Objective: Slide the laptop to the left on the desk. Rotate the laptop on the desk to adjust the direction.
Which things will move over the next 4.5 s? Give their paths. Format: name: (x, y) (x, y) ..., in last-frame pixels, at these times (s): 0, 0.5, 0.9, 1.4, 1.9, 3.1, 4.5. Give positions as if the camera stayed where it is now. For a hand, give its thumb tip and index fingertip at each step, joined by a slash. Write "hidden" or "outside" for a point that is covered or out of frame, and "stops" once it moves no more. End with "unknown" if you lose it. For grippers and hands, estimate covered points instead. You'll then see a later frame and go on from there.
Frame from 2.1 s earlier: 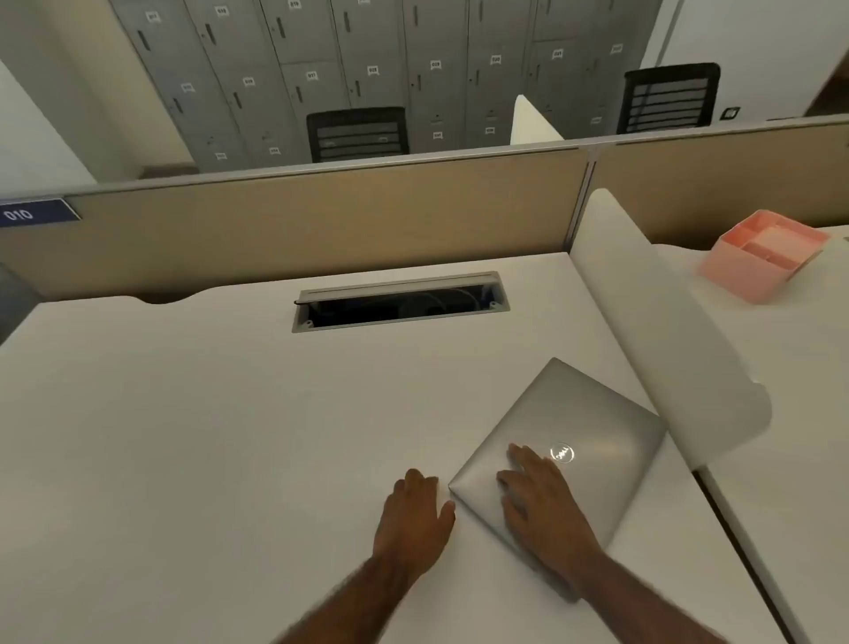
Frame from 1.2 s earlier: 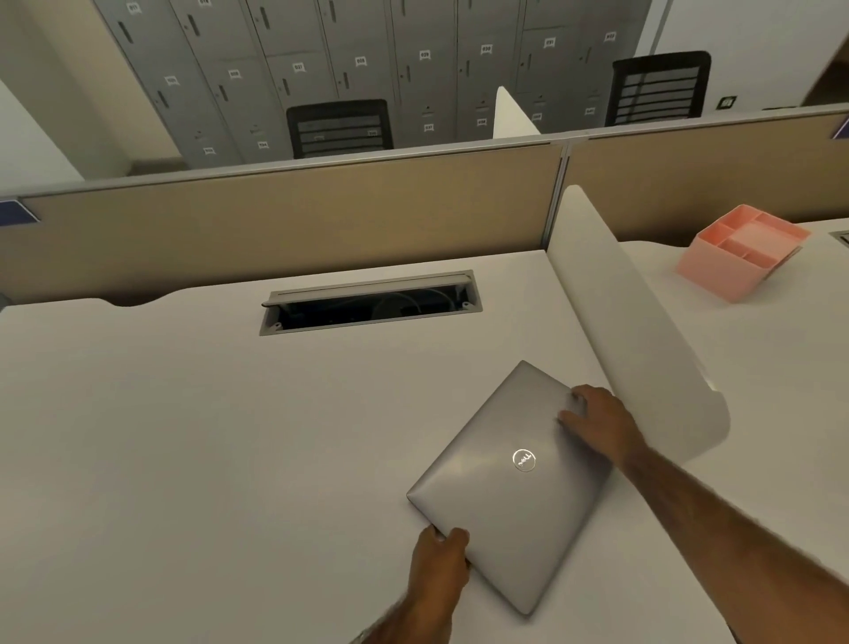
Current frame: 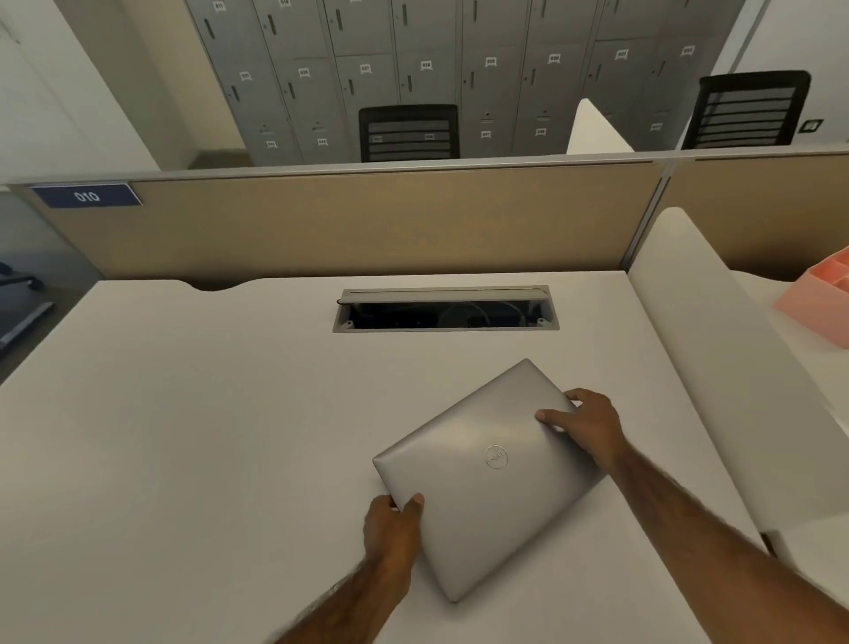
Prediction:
silver Dell laptop: (496, 458) (410, 435) (401, 442) (397, 441) (399, 439) (397, 439) (378, 443)
left hand: (418, 497)/(410, 506) (328, 450)/(327, 462) (319, 449)/(319, 464) (311, 461)/(302, 466) (311, 470)/(304, 468) (378, 403)/(370, 396) (331, 445)/(324, 446)
right hand: (536, 416)/(558, 403) (461, 409)/(485, 399) (457, 425)/(474, 419) (450, 418)/(472, 409) (449, 410)/(474, 399) (424, 478)/(452, 475) (401, 458)/(433, 412)

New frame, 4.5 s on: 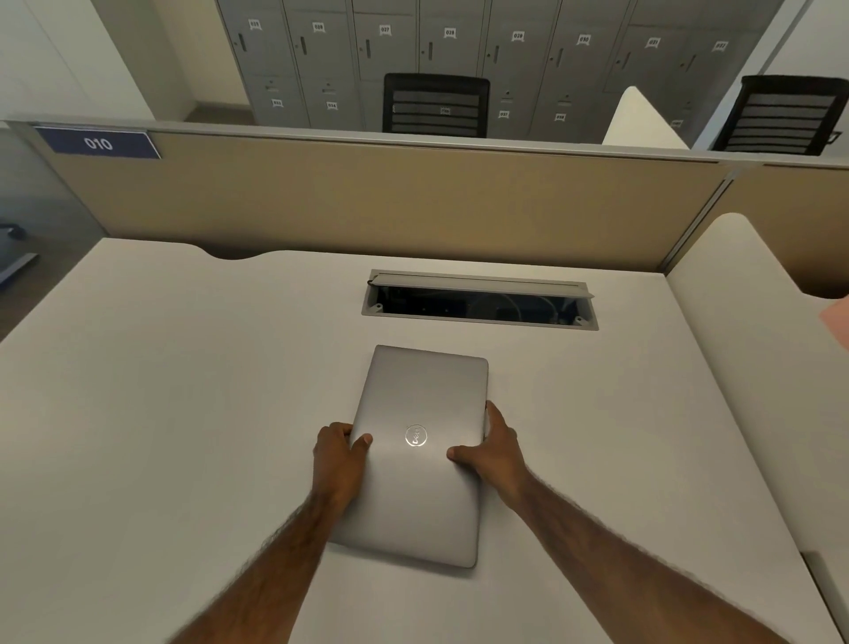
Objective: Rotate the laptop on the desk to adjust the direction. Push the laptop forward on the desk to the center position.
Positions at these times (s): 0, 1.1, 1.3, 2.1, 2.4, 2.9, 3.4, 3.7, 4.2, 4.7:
left hand: (366, 436)/(356, 436) (375, 443)/(356, 423) (375, 449)/(355, 429) (389, 493)/(358, 483) (398, 502)/(366, 496) (408, 500)/(377, 499) (366, 465)/(332, 469) (355, 419)/(332, 409) (361, 407)/(352, 401) (356, 400)/(351, 384)
right hand: (445, 456)/(475, 409) (455, 456)/(462, 437) (454, 451)/(460, 433) (432, 425)/(447, 390) (422, 418)/(435, 387) (421, 414)/(434, 387) (459, 414)/(466, 403) (519, 476)/(552, 465) (466, 505)/(507, 501) (472, 504)/(497, 485)

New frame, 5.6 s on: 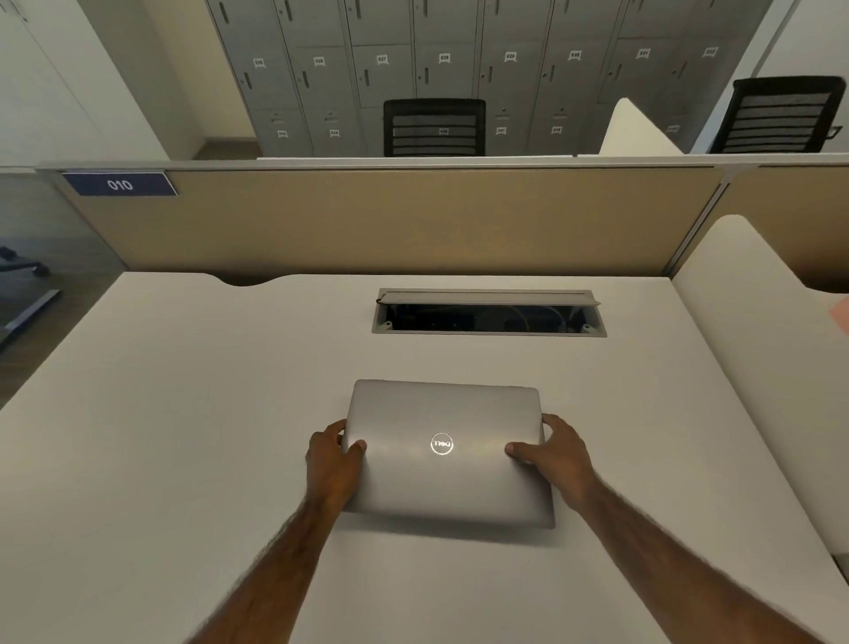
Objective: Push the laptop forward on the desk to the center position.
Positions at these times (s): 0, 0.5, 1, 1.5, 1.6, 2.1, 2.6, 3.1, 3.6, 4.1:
left hand: (360, 444)/(351, 424) (361, 446)/(357, 425) (362, 449)/(356, 428) (362, 453)/(353, 431) (362, 453)/(352, 432) (365, 458)/(356, 433) (364, 460)/(354, 436) (364, 466)/(355, 448) (365, 468)/(363, 447) (365, 470)/(365, 448)
right hand: (506, 448)/(528, 419) (509, 444)/(528, 418) (509, 446)/(527, 418) (509, 448)/(525, 420) (508, 448)/(526, 420) (508, 447)/(532, 421) (509, 450)/(536, 428) (510, 449)/(538, 436) stops

